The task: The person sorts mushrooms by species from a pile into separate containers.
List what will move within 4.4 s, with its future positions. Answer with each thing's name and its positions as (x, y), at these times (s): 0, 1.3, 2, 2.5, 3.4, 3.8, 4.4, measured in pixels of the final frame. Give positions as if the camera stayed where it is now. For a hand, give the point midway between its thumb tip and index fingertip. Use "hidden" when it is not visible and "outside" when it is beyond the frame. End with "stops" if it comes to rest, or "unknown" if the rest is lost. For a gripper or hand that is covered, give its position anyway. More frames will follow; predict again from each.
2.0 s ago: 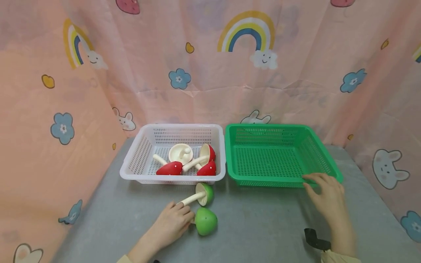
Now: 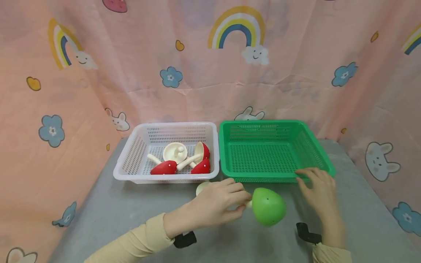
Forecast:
green-capped toy mushroom: (263, 206) (277, 157) (269, 166) (263, 161) (256, 155) stops
green-capped toy mushroom: (202, 190) (202, 190) (202, 190) (202, 190) (202, 190) (202, 190) (218, 213)
left hand: (251, 201) (267, 159) (263, 166) (266, 160) (249, 199) (241, 221) (232, 230)

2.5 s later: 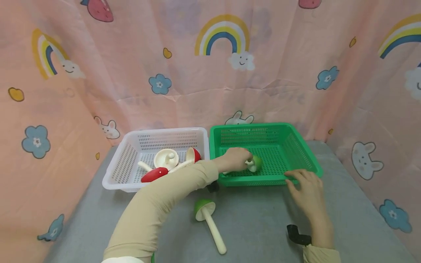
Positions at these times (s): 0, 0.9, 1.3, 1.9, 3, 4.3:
green-capped toy mushroom: (252, 164) (242, 159) (242, 159) (242, 159) (242, 159) hidden
green-capped toy mushroom: (208, 218) (208, 218) (208, 218) (208, 218) (217, 214) (247, 166)
left hand: (256, 163) (239, 203) (232, 225) (224, 235) (235, 225) (266, 165)

